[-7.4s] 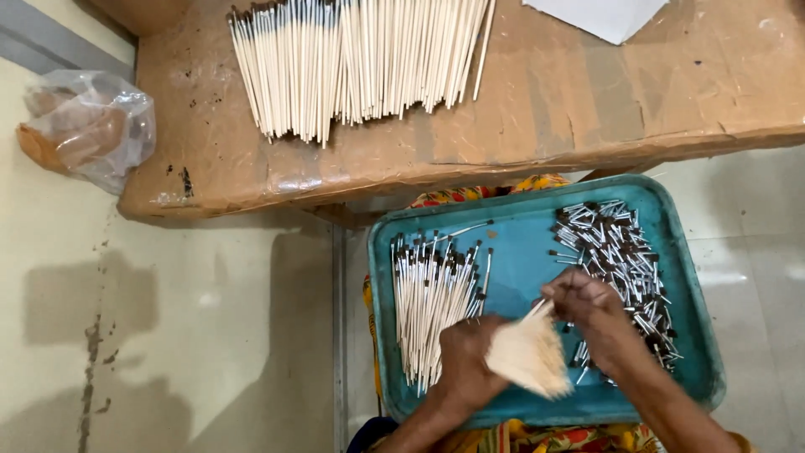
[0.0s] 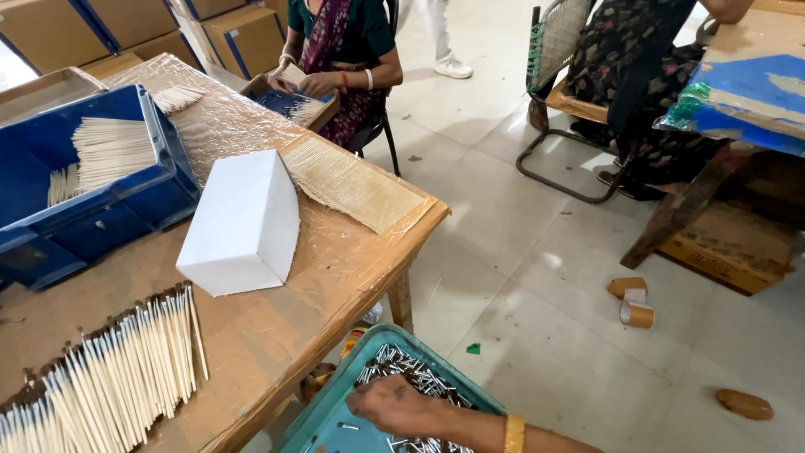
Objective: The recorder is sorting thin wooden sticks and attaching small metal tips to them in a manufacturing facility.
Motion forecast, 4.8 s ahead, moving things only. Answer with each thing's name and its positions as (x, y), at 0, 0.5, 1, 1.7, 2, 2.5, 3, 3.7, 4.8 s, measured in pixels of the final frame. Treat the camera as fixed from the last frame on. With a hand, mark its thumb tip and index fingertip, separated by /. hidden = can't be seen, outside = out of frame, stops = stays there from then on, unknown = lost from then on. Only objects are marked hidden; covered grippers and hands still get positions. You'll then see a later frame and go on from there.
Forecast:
small metal brush tip: hidden hidden hidden (353, 451) outside (379, 447) (378, 445) hidden hidden
right hand: (367, 414)/(365, 411) (380, 406)/(375, 408) (375, 402)/(369, 398) (353, 431)/(352, 440) (359, 435)/(361, 443) (374, 430)/(375, 433) (376, 427)/(375, 435) (26, 394)/(9, 390) (334, 451)/(322, 445)

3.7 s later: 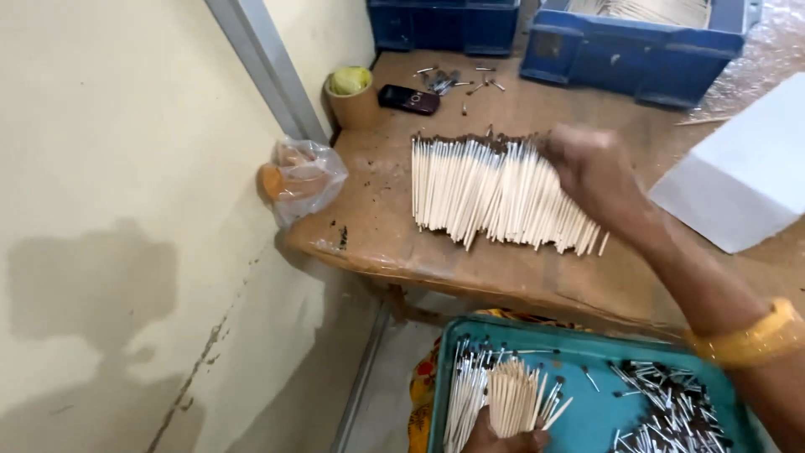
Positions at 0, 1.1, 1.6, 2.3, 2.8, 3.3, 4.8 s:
bundle of bare wooden sticks: (513, 403) hidden hidden outside (502, 438) stops
thin wooden stick: hidden hidden (604, 439) outside (520, 416) hidden hidden
right hand: (550, 161)/(539, 148) (582, 393)/(579, 379) (627, 416)/(619, 417) (605, 446)/(596, 442) (599, 379)/(596, 370) (599, 407)/(594, 401) (598, 414)/(592, 411)

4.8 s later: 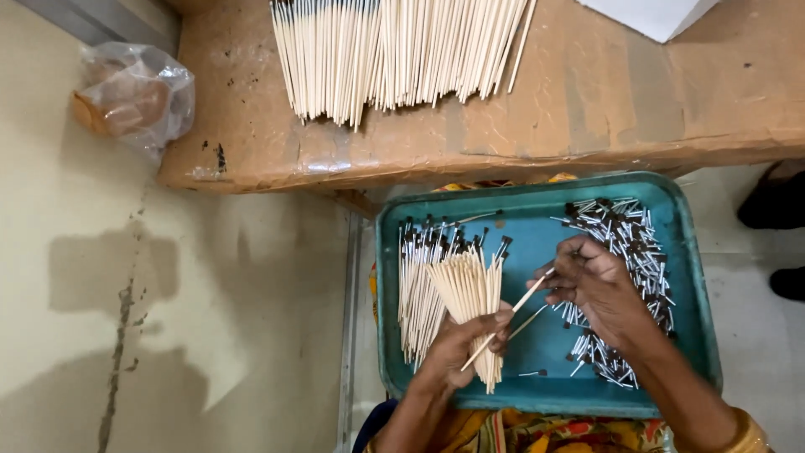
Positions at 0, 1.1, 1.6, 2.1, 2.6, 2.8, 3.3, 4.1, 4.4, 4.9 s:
bundle of bare wooden sticks: (473, 308) (465, 313) (472, 316) (531, 342) (467, 312) (473, 309) (484, 309) (456, 315) (474, 316) (514, 347)
thin wooden stick: hidden hidden (507, 336) (517, 310) hidden hidden hidden hidden hidden hidden
thin wooden stick: hidden hidden hidden hidden hidden (506, 323) (525, 320) (516, 348) hidden hidden
thin wooden stick: hidden hidden hidden hidden hidden hidden hidden (493, 310) (510, 332) (526, 308)
small metal brush tip: (551, 272) (533, 291) hidden hidden hidden hidden hidden hidden hidden hidden
small metal brush tip: hidden hidden hidden hidden hidden hidden hidden hidden (552, 283) (542, 299)
left hand: (502, 317)/(504, 312) (496, 325)/(481, 312) (511, 329)/(512, 321) (503, 360)/(512, 335) (501, 324)/(489, 310) (508, 318)/(507, 309) (522, 324)/(521, 316) (488, 325)/(481, 310) (507, 327)/(511, 319) (511, 352)/(501, 331)
right hand: (562, 262)/(556, 261) (565, 232)/(570, 227) (554, 278)/(551, 286) (597, 231)/(589, 219) (597, 229)/(594, 217) (582, 249)/(578, 243) (565, 275)/(569, 276) (562, 249)/(564, 242) (564, 272)/(559, 273) (543, 281)/(543, 291)

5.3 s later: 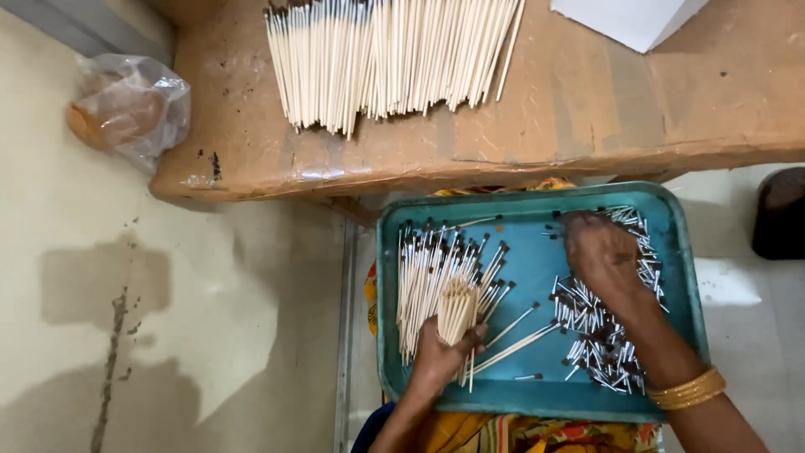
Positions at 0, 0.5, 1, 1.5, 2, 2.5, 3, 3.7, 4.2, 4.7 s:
bundle of bare wooden sticks: (457, 315) (472, 310) (514, 337) (461, 314) (477, 313) (473, 319) (470, 302) (518, 332) (465, 314) (479, 313)
thin wooden stick: hidden (506, 327) (526, 306) (510, 315) hidden hidden hidden hidden hidden hidden
thin wooden stick: hidden hidden hidden hidden hidden hidden (494, 327) (531, 303) (508, 317) hidden
small metal brush tip: hidden (545, 277) (536, 283) (527, 288) hidden hidden hidden hidden hidden hidden
left hand: (482, 329)/(475, 322) (503, 318)/(506, 311) (504, 347)/(503, 325) (493, 322)/(481, 312) (514, 323)/(515, 313) (495, 334)/(492, 318) (499, 317)/(498, 306) (512, 343)/(523, 327) (485, 324)/(474, 319) (513, 325)/(508, 319)
right hand: (571, 233)/(570, 224) (557, 265)/(553, 268) (542, 283)/(537, 289) (554, 235)/(556, 227) (558, 273)/(555, 280) (566, 245)/(564, 242) (559, 256)/(559, 251) (554, 288)/(554, 293) (563, 255)/(559, 243) (562, 275)/(561, 277)

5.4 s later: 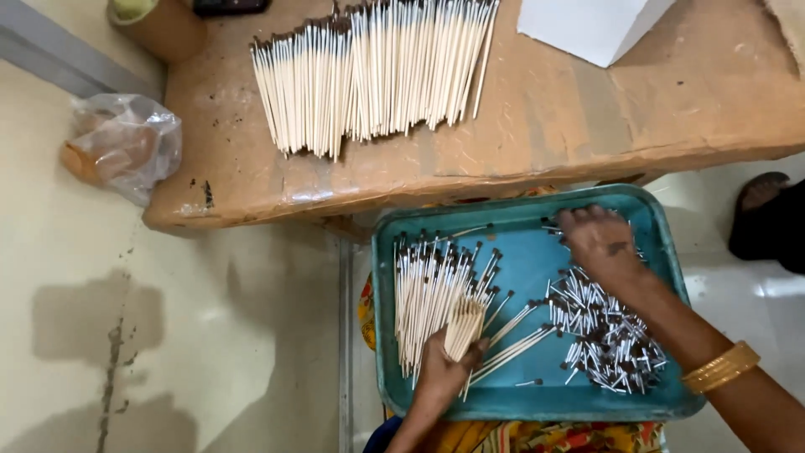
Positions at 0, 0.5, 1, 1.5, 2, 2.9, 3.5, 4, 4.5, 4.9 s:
bundle of bare wooden sticks: (464, 331) (477, 323) (475, 336) (464, 323) (468, 323) (461, 325) (477, 323) (509, 341) (510, 349) (451, 332)
thin wooden stick: hidden hidden hidden hidden hidden hidden (507, 342) (526, 313) (522, 315) (499, 338)
small metal brush tip: hidden hidden hidden (540, 267) (542, 296) (527, 309) hidden hidden hidden hidden
left hand: (486, 343)/(480, 334) (508, 333)/(511, 324) (479, 353)/(480, 334) (497, 332)/(495, 322) (505, 336)/(505, 330) (487, 331)/(470, 321) (507, 332)/(512, 323) (510, 348)/(514, 333) (504, 346)/(505, 335) (474, 346)/(469, 338)
right hand: (573, 237)/(570, 224) (558, 277)/(555, 280) (542, 253)/(539, 249) (552, 257)/(547, 256) (550, 283)/(547, 291) (564, 239)/(568, 229) (558, 276)/(553, 278) (541, 295)/(542, 304) (534, 293)/(535, 298) (567, 235)/(559, 221)

